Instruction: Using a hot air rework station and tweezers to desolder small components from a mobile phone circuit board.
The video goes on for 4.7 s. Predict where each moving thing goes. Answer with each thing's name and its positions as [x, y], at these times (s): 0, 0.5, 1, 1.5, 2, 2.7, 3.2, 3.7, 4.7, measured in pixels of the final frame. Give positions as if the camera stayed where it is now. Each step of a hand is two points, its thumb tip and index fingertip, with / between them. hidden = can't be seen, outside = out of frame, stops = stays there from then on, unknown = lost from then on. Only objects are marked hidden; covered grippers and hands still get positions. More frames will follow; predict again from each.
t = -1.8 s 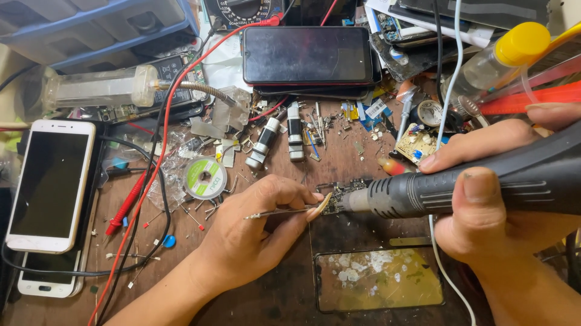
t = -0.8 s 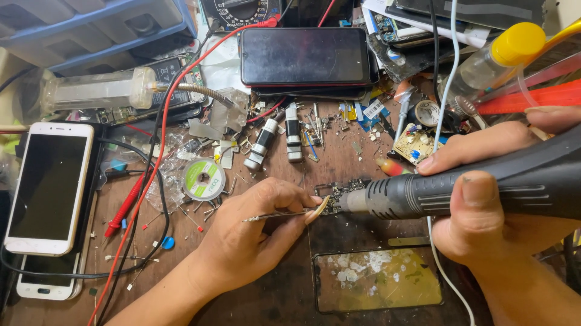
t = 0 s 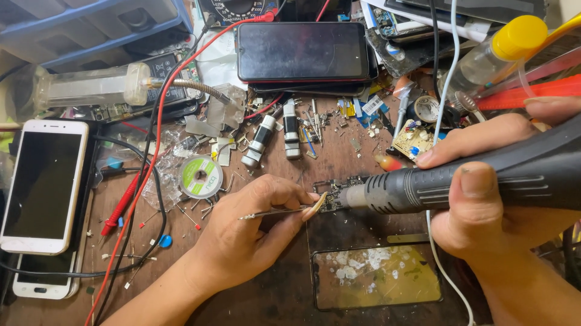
right hand: [461, 159]/[432, 180] [466, 159]/[429, 175] [474, 158]/[439, 171] [463, 156]/[437, 179] [467, 161]/[433, 178] [470, 160]/[436, 169] [464, 168]/[436, 177] stops

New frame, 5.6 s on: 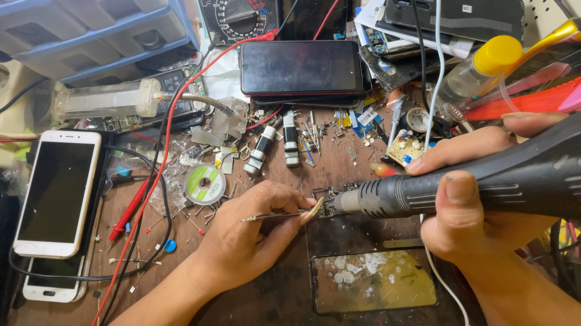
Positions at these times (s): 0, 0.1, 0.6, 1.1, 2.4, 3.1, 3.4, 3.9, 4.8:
left hand: [303, 219]/[299, 207] [302, 217]/[299, 207] [302, 218]/[298, 209] [303, 217]/[299, 208] [302, 218]/[298, 209] [306, 218]/[300, 210] [303, 217]/[300, 206] [298, 213]/[294, 201] [304, 220]/[292, 217]

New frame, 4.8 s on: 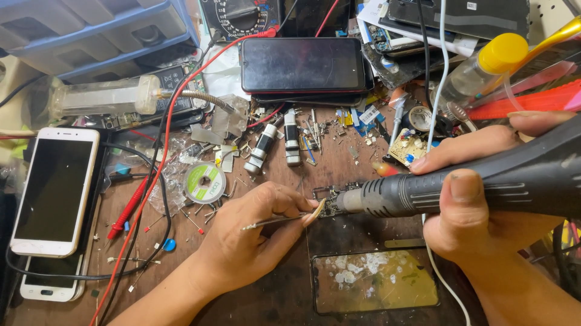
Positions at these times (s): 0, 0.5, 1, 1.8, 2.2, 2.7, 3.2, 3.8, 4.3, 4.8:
right hand: [455, 169]/[426, 172] [446, 176]/[420, 177] [454, 170]/[425, 171] [447, 175]/[420, 178] [446, 180]/[422, 176] [448, 179]/[422, 175] [462, 164]/[440, 181] [443, 196]/[420, 186] [458, 171]/[430, 179] [457, 174]/[428, 184]

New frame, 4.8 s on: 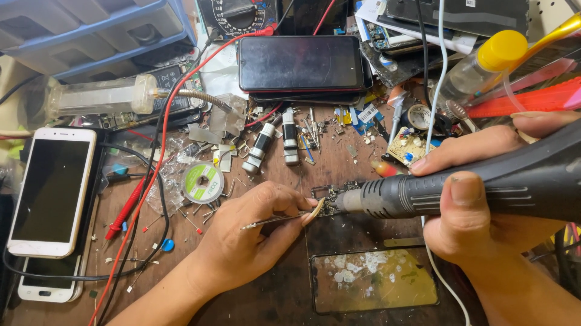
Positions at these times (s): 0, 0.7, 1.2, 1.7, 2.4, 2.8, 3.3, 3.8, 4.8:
black hot air gun: [434, 194] [436, 193] [431, 193] [430, 194] [435, 193] [435, 193] [437, 193] [438, 192] [470, 185]
metal tweezers: [278, 219] [279, 219] [279, 219] [278, 220] [279, 220] [279, 220] [278, 220] [278, 219] [268, 193]
left hand: [304, 218]/[297, 215] [307, 218]/[296, 214] [305, 218]/[297, 214] [305, 218]/[296, 215] [306, 218]/[297, 213] [306, 218]/[295, 215] [305, 218]/[296, 215] [307, 218]/[296, 214] [293, 193]/[287, 185]
right hand: [455, 172]/[427, 183] [458, 172]/[430, 175] [449, 174]/[428, 182] [445, 182]/[420, 176] [457, 173]/[429, 173] [457, 169]/[429, 176] [458, 170]/[431, 179] [458, 170]/[428, 174] [538, 150]/[473, 174]

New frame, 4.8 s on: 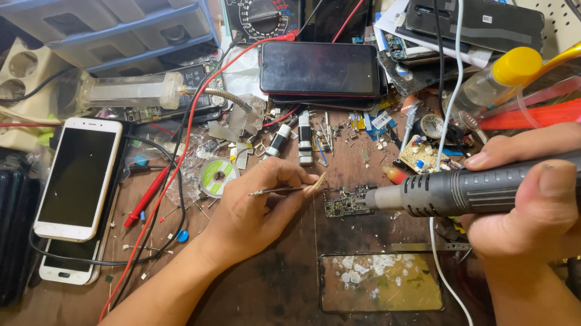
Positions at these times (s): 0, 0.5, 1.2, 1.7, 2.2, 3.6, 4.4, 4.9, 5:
black hot air gun: [481, 190] [480, 192] [457, 192] [451, 195] [455, 193] [448, 196] [453, 195] [445, 196] [446, 196]
metal tweezers: [283, 189] [285, 188] [288, 219] [291, 216] [293, 220] [284, 212] [290, 216] stops
left hand: [308, 191]/[303, 183] [311, 192]/[303, 184] [318, 220]/[306, 217] [317, 215]/[307, 214] [320, 220]/[310, 215] [315, 213]/[301, 206] [315, 215]/[307, 212] stops
right hand: [550, 159]/[484, 181] [547, 160]/[482, 181] [486, 168]/[455, 188] [475, 172]/[442, 183] [477, 169]/[444, 174] [466, 176]/[431, 178] [476, 170]/[442, 176] [468, 176]/[433, 175] [465, 175]/[434, 179]

